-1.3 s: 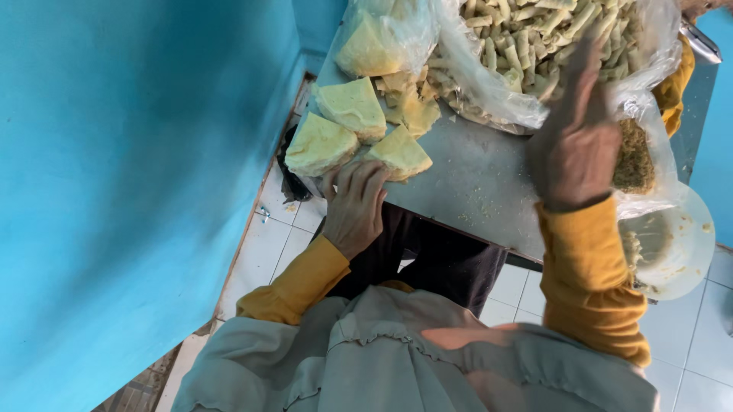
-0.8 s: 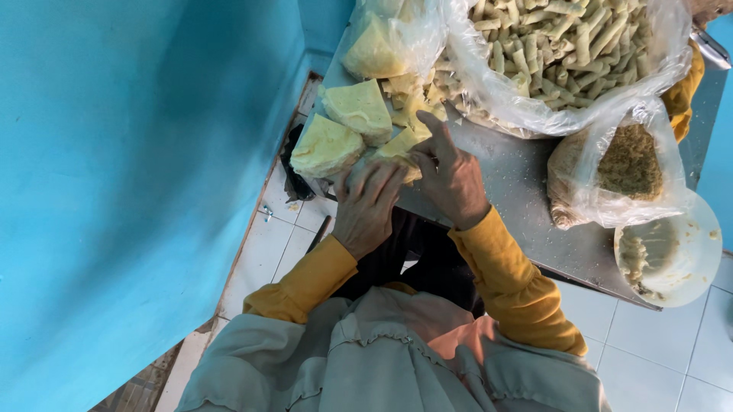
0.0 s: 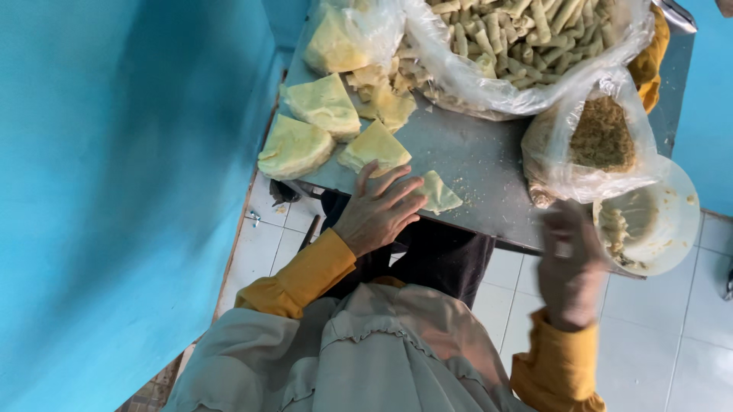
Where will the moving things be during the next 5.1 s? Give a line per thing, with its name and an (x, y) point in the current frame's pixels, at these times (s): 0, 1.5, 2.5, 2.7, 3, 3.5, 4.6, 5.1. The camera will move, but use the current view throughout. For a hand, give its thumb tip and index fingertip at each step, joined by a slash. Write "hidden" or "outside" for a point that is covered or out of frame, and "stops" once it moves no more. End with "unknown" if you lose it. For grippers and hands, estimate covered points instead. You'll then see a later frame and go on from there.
thin yellow triangular pastry wrapper: (438, 193) (450, 213) (459, 185) (462, 187) (460, 189) (451, 196) (463, 190) (463, 181)
left hand: (417, 217)/(421, 199) (434, 236)/(434, 223) (441, 205)/(440, 192) (438, 207)/(440, 188) (436, 209)/(433, 202) (434, 211)/(430, 206) (448, 213)/(455, 200) (452, 202)/(457, 184)
right hand: (546, 231)/(557, 211) (476, 216)/(455, 185) (617, 129)/(623, 107) (647, 120)/(656, 105) (558, 157)/(583, 126) (477, 206)/(466, 189) (480, 205)/(480, 170) (469, 187)/(465, 143)

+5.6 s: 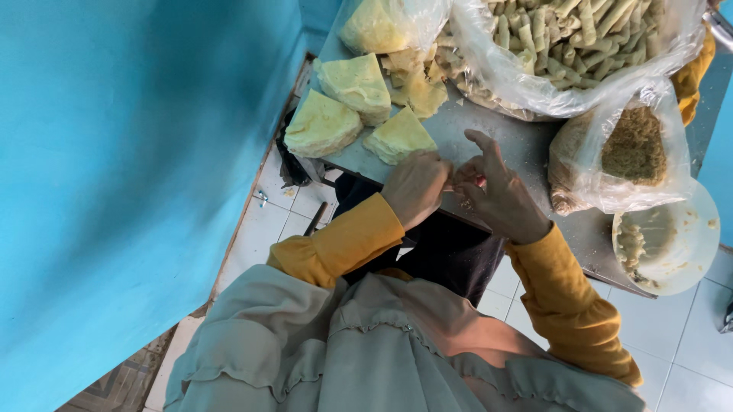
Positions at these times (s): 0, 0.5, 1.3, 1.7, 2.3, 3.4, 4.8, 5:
thin yellow triangular pastry wrapper: hidden hidden hidden (407, 126) (415, 115) (445, 177) stops
left hand: (442, 186)/(446, 179) (438, 182)/(441, 172) (467, 191)/(473, 146) (401, 175)/(406, 150) (415, 172)/(423, 146) (428, 198)/(433, 184) (444, 181)/(441, 170) (439, 178)/(431, 163)
right hand: (461, 184)/(468, 134) (462, 177)/(469, 141) (482, 181)/(478, 131) (481, 134)/(491, 74) (434, 125)/(435, 91) (593, 249)/(607, 230) (578, 172)/(551, 151) (615, 131)/(614, 117)

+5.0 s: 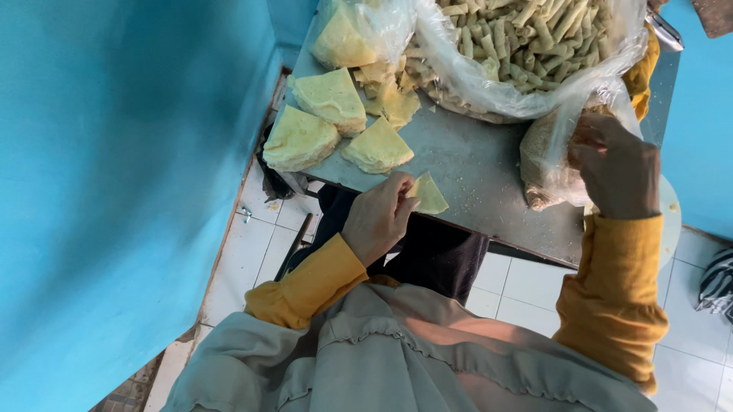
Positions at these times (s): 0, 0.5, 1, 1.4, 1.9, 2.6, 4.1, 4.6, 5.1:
thin yellow triangular pastry wrapper: (427, 196) (428, 199) (427, 197) (434, 196) (437, 198) (439, 192) (443, 177) hidden hidden
left hand: (417, 199)/(408, 185) (406, 197)/(406, 189) (406, 200)/(409, 192) (415, 212)/(420, 200) (416, 227)/(428, 206) (426, 215)/(431, 201) (409, 199)/(411, 168) (388, 203)/(392, 173) (401, 200)/(403, 162)
right hand: (587, 143)/(585, 129) (595, 143)/(630, 129) (440, 215)/(431, 196) (456, 202)/(462, 179) (456, 210)/(456, 178) (450, 205)/(454, 177) (459, 188)/(465, 141) (431, 163)/(427, 143) (423, 143)/(429, 119)

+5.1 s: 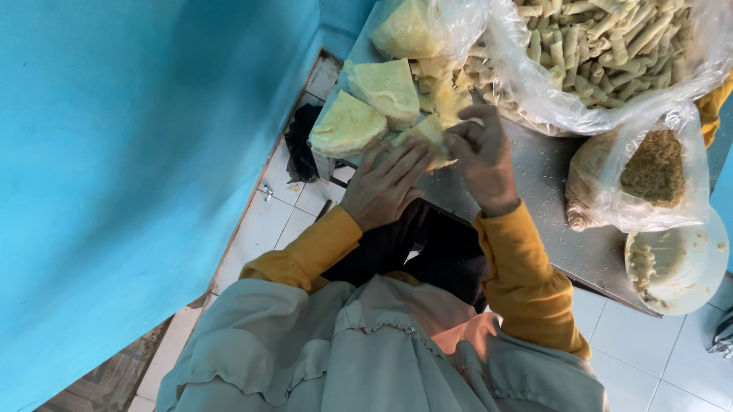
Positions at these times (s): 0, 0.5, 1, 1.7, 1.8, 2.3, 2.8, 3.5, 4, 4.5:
thin yellow triangular pastry wrapper: (426, 135) (453, 190) (447, 195) (453, 192) (449, 192) (452, 192) (450, 190) (452, 194) (450, 191) (457, 191)
left hand: (422, 192)/(429, 154) (435, 221)/(450, 199) (425, 214)/(431, 205) (431, 212)/(439, 201) (433, 212)/(441, 200) (430, 206)/(427, 189) (430, 193)/(428, 179) (424, 195)/(426, 186) (427, 196)/(427, 187) (436, 207)/(447, 193)
right hand: (452, 138)/(462, 116) (474, 215)/(470, 201) (592, 286)/(607, 268) (489, 208)/(462, 176) (478, 204)/(452, 168) (480, 231)/(453, 207) (614, 164)/(626, 158) (549, 172)/(570, 155) (480, 212)/(469, 186) (480, 203)/(492, 166)

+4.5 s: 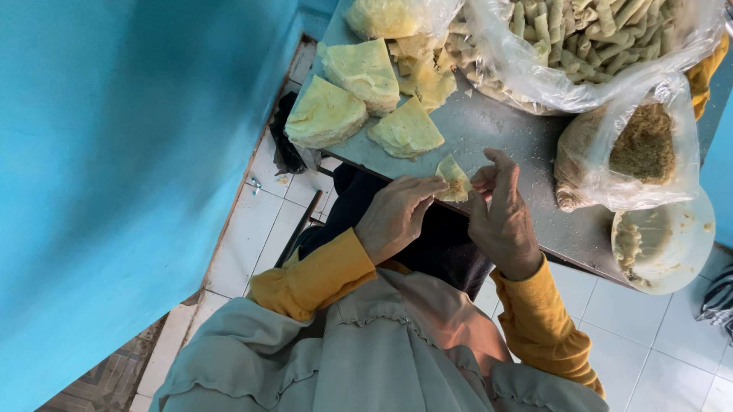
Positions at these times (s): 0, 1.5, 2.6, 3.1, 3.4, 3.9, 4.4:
thin yellow triangular pastry wrapper: (454, 181) hidden hidden (456, 164) (454, 150) hidden hidden
thin yellow triangular pastry wrapper: hidden hidden hidden hidden hidden (406, 124) (439, 103)
left hand: (432, 198)/(443, 183) (438, 177)/(436, 175) (434, 179)/(433, 168) (440, 174)/(438, 154) (411, 156)/(412, 130) (397, 162)/(400, 141) (396, 165)/(409, 139)
right hand: (477, 192)/(489, 153) (450, 182)/(459, 116) (463, 170)/(469, 126) (470, 190)/(473, 139) (462, 151)/(477, 96) (418, 150)/(422, 96) (468, 110)/(475, 78)

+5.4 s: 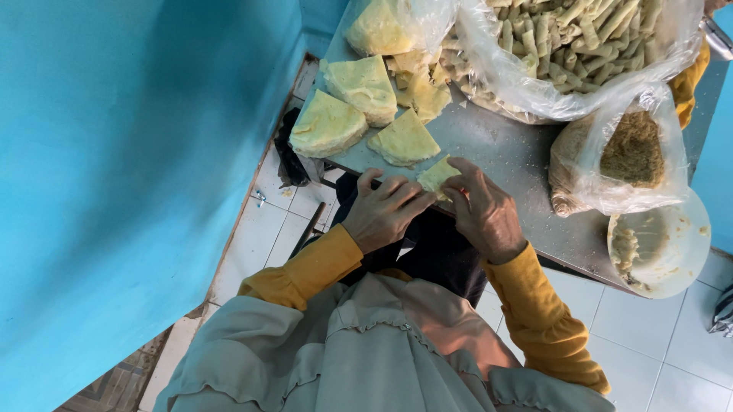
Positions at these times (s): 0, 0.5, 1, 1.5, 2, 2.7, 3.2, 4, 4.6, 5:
thin yellow triangular pastry wrapper: (438, 176) (437, 175) (438, 172) (436, 171) (525, 122) (449, 180) (453, 190) (463, 175) stops
thin yellow triangular pastry wrapper: hidden hidden hidden (447, 192) (455, 177) hidden hidden hidden hidden hidden
small rolled pastry: hidden hidden hidden hidden hidden hidden hidden (506, 172) (467, 199) hidden
left hand: (417, 205)/(431, 196) (413, 203)/(431, 188) (420, 206)/(441, 189) (416, 208)/(436, 189) (429, 206)/(438, 185) (431, 200)/(433, 190) (433, 217)/(432, 198) (452, 185)/(453, 146) (461, 200)/(466, 192) (461, 207)/(462, 202)
right hand: (449, 188)/(453, 160) (448, 191)/(448, 155) (451, 183)/(455, 147) (455, 183)/(457, 142) (548, 118)/(574, 84) (456, 197)/(483, 158) outside (529, 168)/(521, 132) (458, 213)/(475, 176) (466, 215)/(483, 178)

